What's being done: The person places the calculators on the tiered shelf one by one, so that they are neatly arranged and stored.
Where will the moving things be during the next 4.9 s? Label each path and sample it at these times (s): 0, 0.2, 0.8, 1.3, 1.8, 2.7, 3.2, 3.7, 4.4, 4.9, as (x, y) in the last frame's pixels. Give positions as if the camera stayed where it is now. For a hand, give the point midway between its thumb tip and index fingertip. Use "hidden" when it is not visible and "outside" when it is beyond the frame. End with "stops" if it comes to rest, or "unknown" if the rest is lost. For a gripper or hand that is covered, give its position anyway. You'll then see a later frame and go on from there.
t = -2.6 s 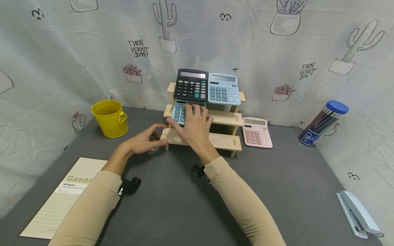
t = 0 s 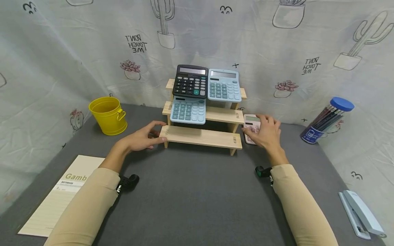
pink calculator: (257, 130) (257, 130) (257, 129) (257, 131) (260, 130) (263, 126) (255, 125) (242, 124) (231, 118) (224, 116)
right hand: (249, 122) (249, 123) (250, 126) (253, 126) (258, 124) (257, 124) (249, 124) (234, 126) (223, 121) (215, 120)

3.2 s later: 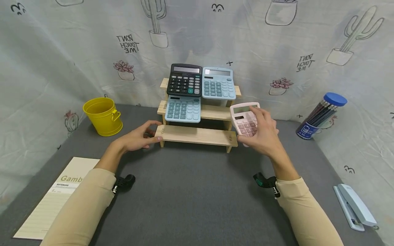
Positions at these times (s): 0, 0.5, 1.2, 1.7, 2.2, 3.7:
pink calculator: (248, 122) (235, 122) (224, 116) (218, 114) (217, 113) (215, 111)
right hand: (243, 121) (228, 124) (217, 119) (210, 118) (207, 114) (203, 114)

